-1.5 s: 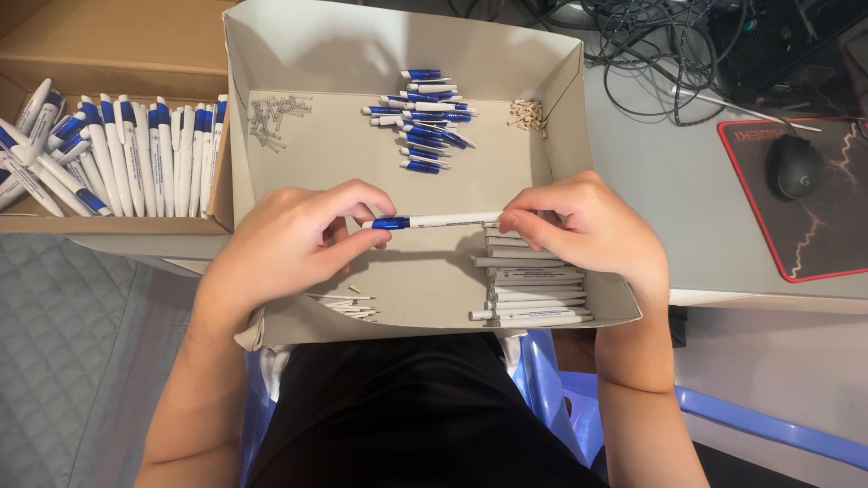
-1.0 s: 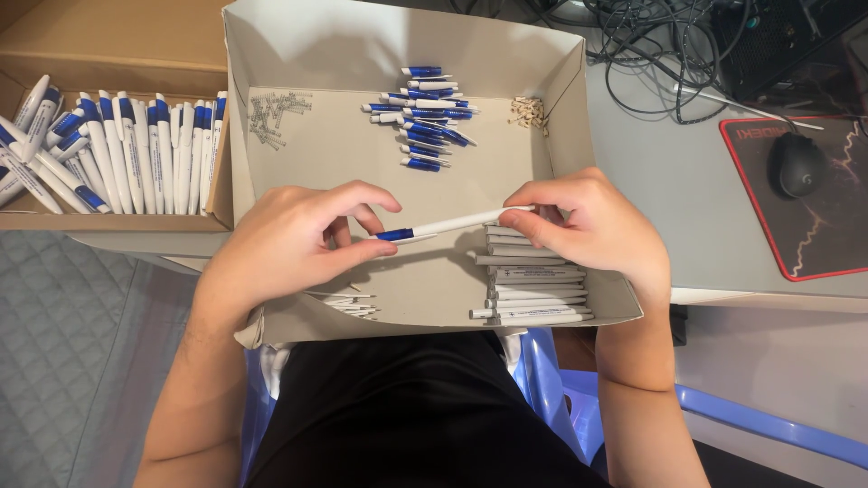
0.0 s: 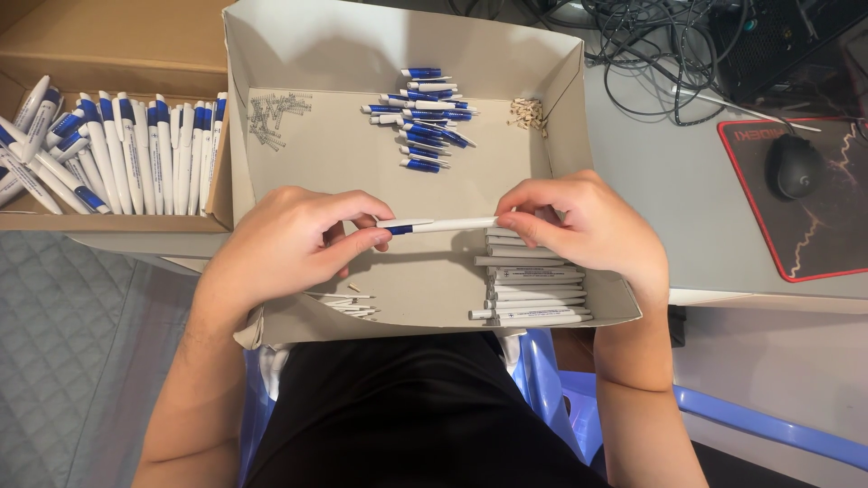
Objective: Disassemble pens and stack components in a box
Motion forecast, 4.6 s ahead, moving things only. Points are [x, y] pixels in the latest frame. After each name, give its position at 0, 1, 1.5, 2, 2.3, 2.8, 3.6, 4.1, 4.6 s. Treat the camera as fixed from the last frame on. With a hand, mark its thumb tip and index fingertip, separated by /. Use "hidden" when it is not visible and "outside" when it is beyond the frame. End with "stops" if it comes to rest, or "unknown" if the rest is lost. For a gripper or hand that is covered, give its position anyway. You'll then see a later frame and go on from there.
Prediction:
blue and white pen cap with clip: [400, 226] [402, 229] [402, 229] [402, 229] [403, 224] [385, 203] [354, 174] [335, 167] [392, 185]
white printed pen barrel: [469, 224] [470, 226] [470, 227] [471, 229] [474, 227] [485, 210] [503, 193] [498, 204] [495, 210]
thin white ink refill: hidden hidden hidden hidden hidden [426, 206] [432, 186] [427, 203] [427, 206]
left hand: [371, 236]/[387, 230] [371, 237]/[388, 231] [372, 240]/[389, 233] [373, 238]/[387, 232] [371, 237]/[386, 228] [361, 219]/[371, 203] [330, 186]/[364, 178] [380, 216]/[369, 174] [408, 217]/[390, 202]
right hand: [508, 213]/[492, 220] [504, 213]/[504, 235] [498, 222]/[494, 232] [494, 237]/[492, 225] [499, 228]/[493, 232] [512, 212]/[503, 224] [536, 196]/[527, 225] [531, 205]/[534, 230] [530, 208]/[528, 231]

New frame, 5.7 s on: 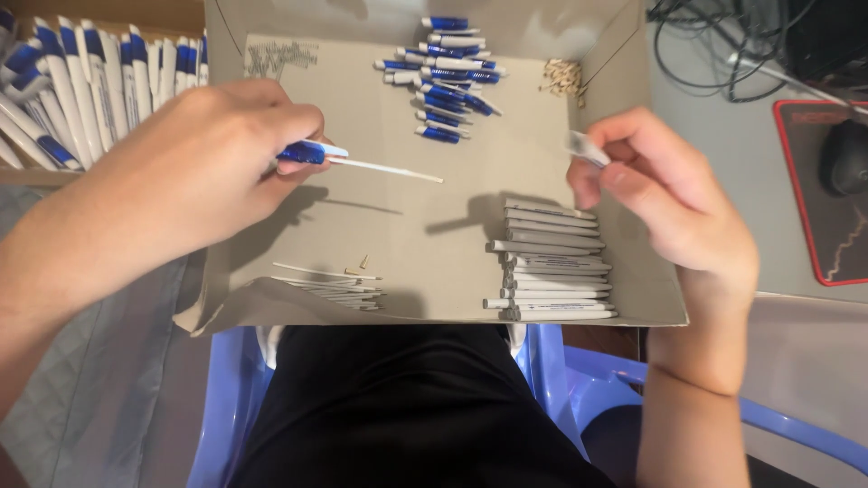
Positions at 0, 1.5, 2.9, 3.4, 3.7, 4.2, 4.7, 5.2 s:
blue and white pen cap with clip: [309, 152] [272, 263] [317, 261] [323, 233] [339, 215] [377, 147] [382, 116] hidden
white printed pen barrel: [589, 149] [376, 265] [447, 218] [483, 166] [507, 132] [545, 77] [530, 145] [556, 261]
thin white ink refill: [381, 168] [335, 241] [333, 274] stops
left hand: [308, 166]/[278, 182] [184, 244]/[202, 273] [304, 233]/[310, 245] [261, 213]/[259, 247] [317, 218]/[302, 215] [358, 164]/[350, 155] [370, 139]/[364, 96] [395, 112]/[397, 106]
right hand: [608, 167]/[590, 162] [381, 260]/[386, 273] [461, 207]/[461, 203] unknown

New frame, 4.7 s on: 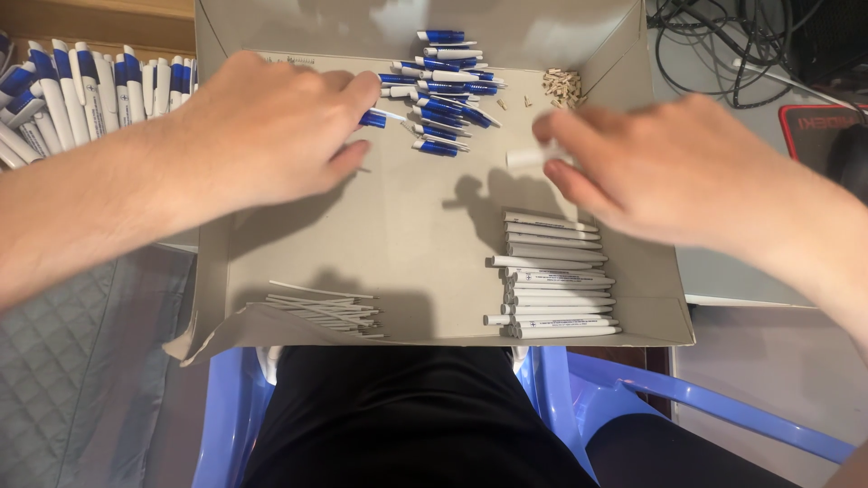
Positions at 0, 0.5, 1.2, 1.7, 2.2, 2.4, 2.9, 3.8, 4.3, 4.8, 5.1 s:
blue and white pen cap with clip: [376, 119] hidden hidden hidden [396, 93] [324, 38] [429, 49] [485, 135] [490, 137] [494, 123] [498, 126]
white printed pen barrel: [536, 157] [562, 280] [552, 282] [575, 273] stops
left hand: [363, 144]/[356, 98] [390, 112]/[393, 106] [404, 116]/[398, 112] [399, 117]/[398, 106] [339, 80]/[351, 92] [247, 38]/[265, 52] [397, 77]/[379, 57] [452, 108]/[472, 107] [444, 113]/[462, 106] [459, 106]/[470, 90] [446, 103]/[457, 92]
right hand: [553, 170]/[559, 142] [579, 285]/[571, 280] [559, 309]/[579, 295] [565, 287]/[583, 280] [564, 260]/[591, 255] [563, 257]/[591, 251] [547, 182]/[539, 172] [471, 158]/[432, 155] [463, 164]/[449, 185] [466, 160]/[448, 189] [473, 152]/[459, 191]

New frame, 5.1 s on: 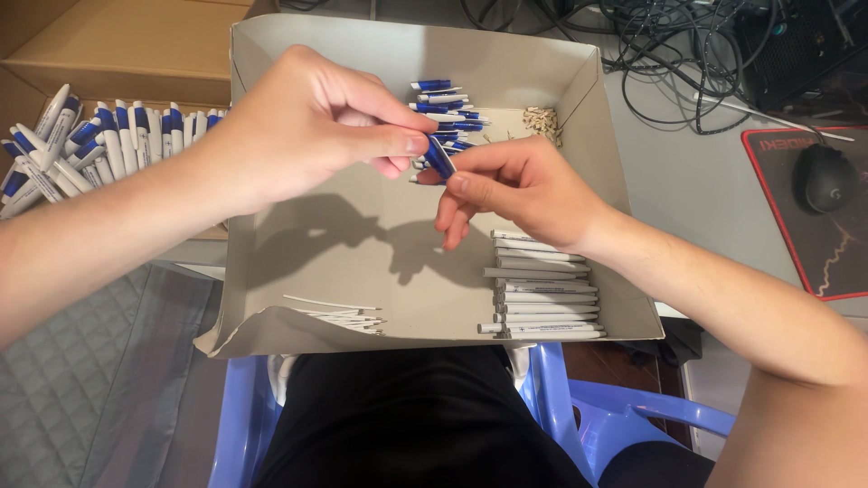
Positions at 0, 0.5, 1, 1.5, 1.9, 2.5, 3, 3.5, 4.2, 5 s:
blue and white pen cap with clip: [438, 157] [430, 93] [452, 120] [383, 82] stops
white pen with blue cap: [178, 139] [178, 139] [178, 139] [178, 139] [178, 139] [178, 139] [171, 154] [137, 64] [452, 202] [451, 197]
left hand: [424, 144]/[434, 135] [400, 104]/[397, 89] [431, 119]/[424, 115] [380, 86]/[370, 67] [176, 47]/[160, 38] [165, 125]/[157, 103] [181, 112]/[183, 102] [94, 51]/[112, 10] [390, 229]/[396, 210] [396, 222]/[421, 190]
right hand: [449, 182]/[440, 216] [563, 130]/[547, 128] [572, 186]/[545, 182] [561, 178]/[533, 177] [515, 134]/[486, 141] [541, 129]/[555, 133] [512, 216]/[492, 205] [522, 209]/[509, 206] [514, 211]/[508, 223] [523, 199]/[497, 204]

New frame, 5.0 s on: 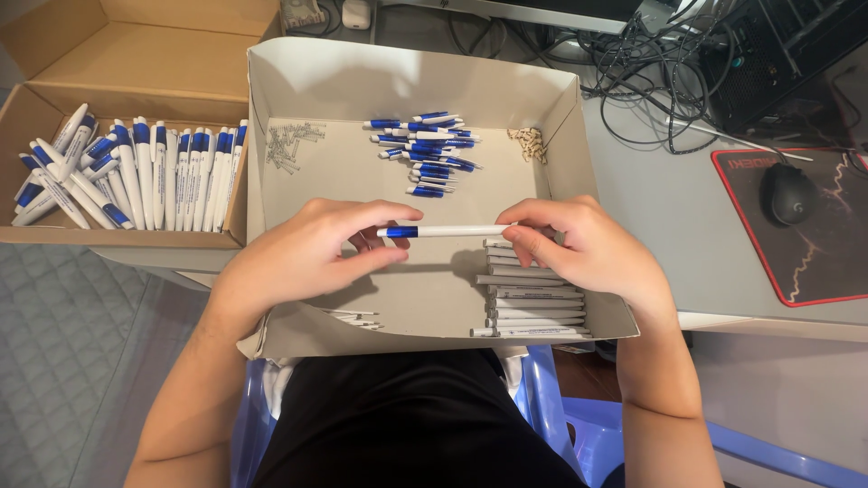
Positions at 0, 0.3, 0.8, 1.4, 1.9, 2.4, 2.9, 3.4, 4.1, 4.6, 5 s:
left hand: [396, 251]/[420, 221] [393, 259]/[399, 233] [399, 259]/[398, 254] [401, 255]/[405, 256] [398, 263]/[399, 251] [398, 252]/[403, 260] [400, 263]/[405, 242] [397, 250]/[400, 257] [395, 258]/[408, 246] [400, 261]/[415, 237] [400, 260]/[403, 246]
right hand: [515, 229]/[491, 234] [512, 228]/[502, 252] [510, 231]/[519, 266] [511, 229]/[519, 263] [510, 230]/[516, 262] [511, 233]/[508, 255] [512, 228]/[519, 262] [511, 237]/[504, 249] [512, 230]/[514, 260] [510, 239]/[504, 249] [511, 232]/[515, 264]

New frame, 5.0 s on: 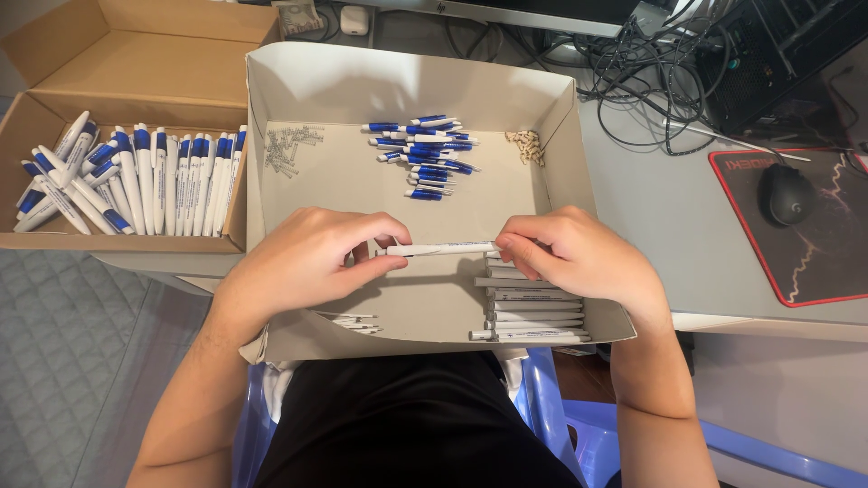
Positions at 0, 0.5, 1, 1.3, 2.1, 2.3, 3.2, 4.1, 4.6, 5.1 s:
left hand: [396, 262]/[399, 248] [392, 256]/[407, 244] [396, 263]/[407, 247] [390, 259]/[401, 257] [393, 262]/[400, 250] [391, 260]/[398, 259] [386, 253]/[394, 263] [384, 254]/[390, 263] [374, 252]/[382, 264] [375, 254]/[384, 263]
right hand: [507, 233]/[511, 265] [505, 242]/[501, 255] [505, 232]/[516, 268] [506, 234]/[514, 268] [505, 236]/[499, 258] [505, 241]/[499, 256] [505, 248]/[498, 250] [502, 245]/[494, 251] [506, 247]/[497, 254] [504, 247]/[501, 255]

